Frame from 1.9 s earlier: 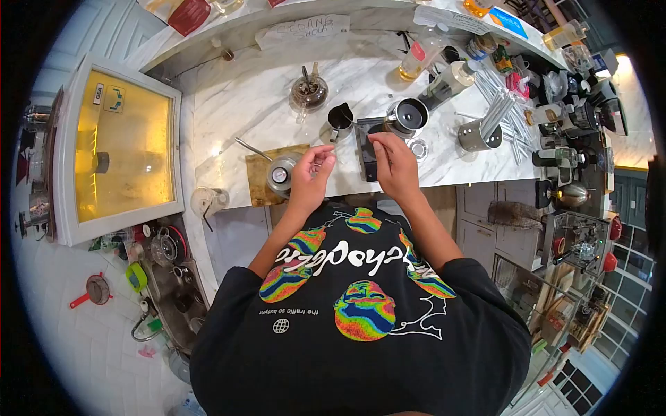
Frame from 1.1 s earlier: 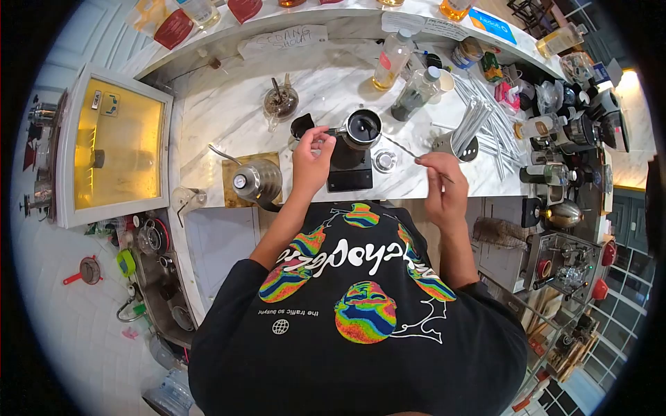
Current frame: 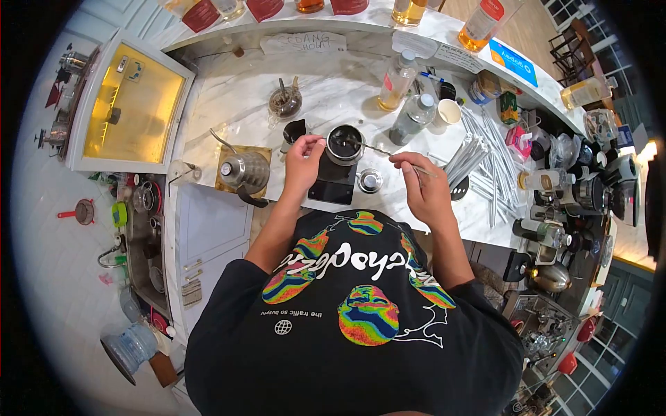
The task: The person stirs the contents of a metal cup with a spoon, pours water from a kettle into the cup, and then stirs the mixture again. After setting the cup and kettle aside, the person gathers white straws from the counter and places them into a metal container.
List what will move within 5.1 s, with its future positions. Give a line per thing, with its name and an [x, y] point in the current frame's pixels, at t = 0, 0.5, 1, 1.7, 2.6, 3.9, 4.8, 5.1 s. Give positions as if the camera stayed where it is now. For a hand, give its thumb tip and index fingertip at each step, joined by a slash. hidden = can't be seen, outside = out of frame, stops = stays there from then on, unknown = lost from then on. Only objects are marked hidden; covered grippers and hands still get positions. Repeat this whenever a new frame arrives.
long metal bar spoon: [383, 152] [387, 150] [388, 151] [384, 146] [383, 151] [378, 156] [365, 161] [356, 164]
right hand: [402, 164]/[395, 159] [404, 160]/[399, 156] [409, 158]/[404, 156] [404, 156]/[399, 154] [403, 162]/[395, 157] [394, 167]/[391, 161] [377, 175]/[375, 168] [365, 179]/[363, 172]

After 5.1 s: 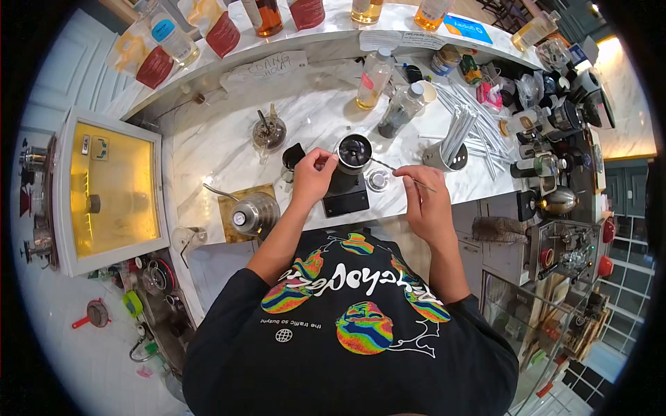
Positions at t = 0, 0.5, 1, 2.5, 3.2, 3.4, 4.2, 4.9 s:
long metal bar spoon: [389, 166] [381, 172] [382, 171] [393, 163] [399, 157] [397, 153] [405, 148] [404, 149]
right hand: [402, 177]/[399, 172] [390, 183]/[388, 177] [393, 184]/[390, 176] [407, 171]/[401, 165] [413, 159]/[409, 155] [411, 158]/[407, 155] [417, 150]/[412, 146] [417, 154]/[411, 149]

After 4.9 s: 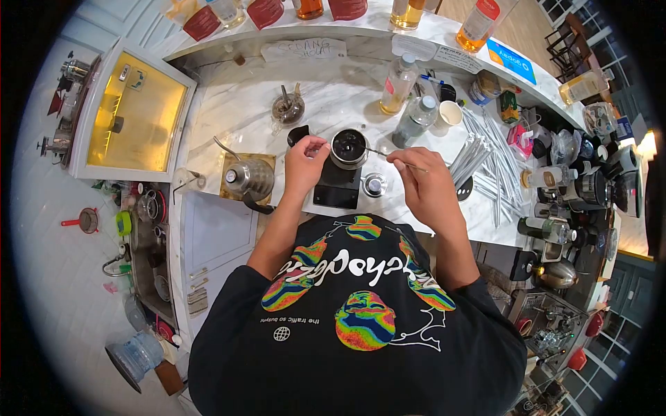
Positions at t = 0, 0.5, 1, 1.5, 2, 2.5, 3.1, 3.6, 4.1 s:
long metal bar spoon: [383, 154] [377, 155] [384, 154] [389, 152] [400, 150] [320, 154] hidden hidden hidden
left hand: [328, 143]/[324, 142] [328, 143]/[324, 143] [327, 144]/[323, 141] [326, 144]/[322, 140] [310, 172]/[305, 163] [277, 186]/[276, 178] [209, 167]/[213, 162] [222, 151]/[224, 147] [216, 144]/[225, 141]
right hand: [395, 163]/[392, 156] [390, 164]/[386, 156] [397, 161]/[393, 156] [404, 158]/[396, 153] [437, 157]/[416, 158] [344, 165]/[335, 158] [299, 155]/[301, 149] [261, 191]/[268, 186] [246, 196]/[254, 201]

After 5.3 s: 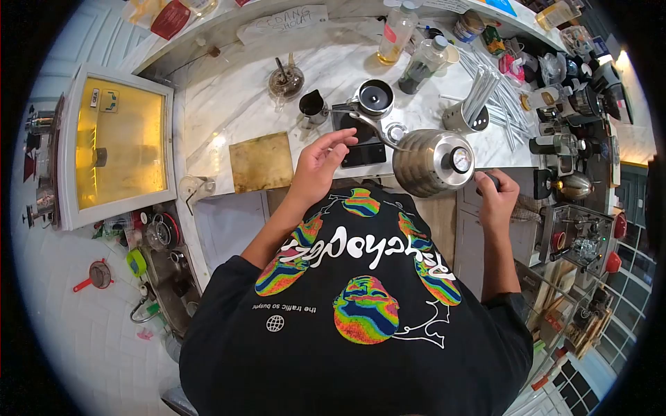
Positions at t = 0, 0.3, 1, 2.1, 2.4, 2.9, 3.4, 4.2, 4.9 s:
steel gooseneck kettle: [432, 162] [451, 149] [457, 133] [456, 130] [454, 133] [457, 132] [461, 140] [465, 144] [463, 146]
metal coffee filter cup on glass mug: [374, 100] [374, 100] [374, 100] [372, 113] [374, 114] stops
left hand: [346, 145]/[354, 130] [360, 143]/[350, 122] [392, 126]/[340, 100] [383, 128]/[367, 109] [385, 134]/[370, 109] [382, 138]/[352, 107] [376, 133]/[350, 109] [379, 133]/[352, 111] [379, 133]/[355, 113]
right hand: [478, 171]/[478, 182] [490, 156]/[493, 171] [491, 133]/[500, 151] [492, 128]/[502, 145] [490, 133]/[497, 146] [491, 130]/[501, 148] [495, 138]/[504, 156] [498, 146]/[508, 163] [498, 148]/[504, 166]

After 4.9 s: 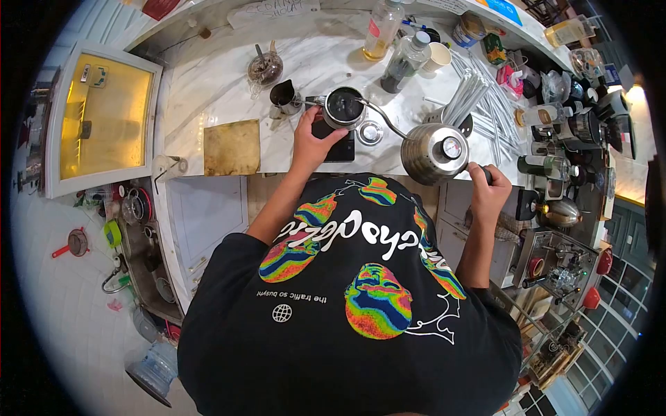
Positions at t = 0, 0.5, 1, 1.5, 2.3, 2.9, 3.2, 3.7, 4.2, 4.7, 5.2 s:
steel gooseneck kettle: [434, 153] [426, 158] [430, 159] [432, 150] [434, 154] [427, 152] [417, 159] [366, 189] [264, 176] [235, 152] [237, 148]
left hand: [344, 129]/[322, 107] [344, 130]/[323, 106] [345, 129]/[322, 104] [345, 129]/[319, 103] [345, 129]/[319, 104] [345, 130]/[317, 102] [335, 140]/[308, 110] [286, 178]/[279, 152] [215, 171]/[211, 152] [188, 136]/[195, 125] [188, 146]/[195, 137]
right hand: [472, 161]/[477, 180] [464, 164]/[470, 185] [466, 164]/[473, 184] [469, 157]/[475, 177] [469, 158]/[476, 181] [466, 159]/[471, 180] [459, 169]/[462, 188] [402, 206]/[402, 221] [283, 179]/[290, 194] [241, 152]/[254, 166] [246, 150]/[255, 146]

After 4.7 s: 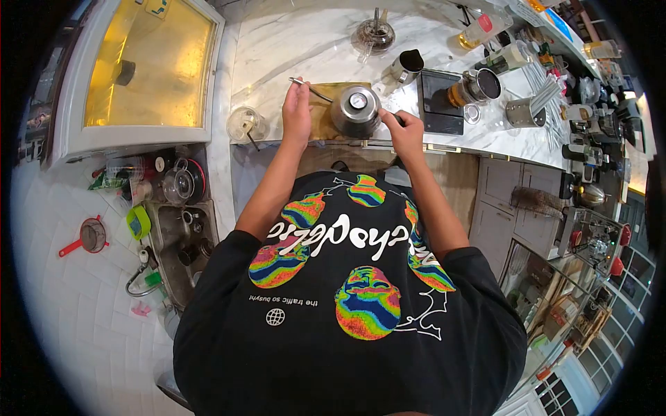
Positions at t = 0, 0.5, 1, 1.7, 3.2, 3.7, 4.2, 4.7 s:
round metal lid: [472, 113] [472, 113] [472, 113] [470, 140] [494, 84] [479, 85] [471, 83] [465, 83]
metal coffee filter cup on glass mug: [481, 87] [481, 87] [481, 87] [481, 87] [474, 91] [473, 90] [468, 87] [467, 87]
left hand: [303, 84]/[302, 75] [300, 96]/[300, 89] [371, 127]/[366, 120] [429, 136]/[423, 129] [458, 96]/[448, 82] [463, 93]/[452, 83] [458, 88]/[446, 84] [448, 91]/[438, 82]
right hand: [382, 110]/[391, 128] [385, 108]/[388, 107] [475, 122]/[476, 118] [469, 156]/[472, 136] [495, 100]/[511, 83] [490, 94]/[475, 87] [487, 90]/[472, 82] [494, 97]/[482, 91]

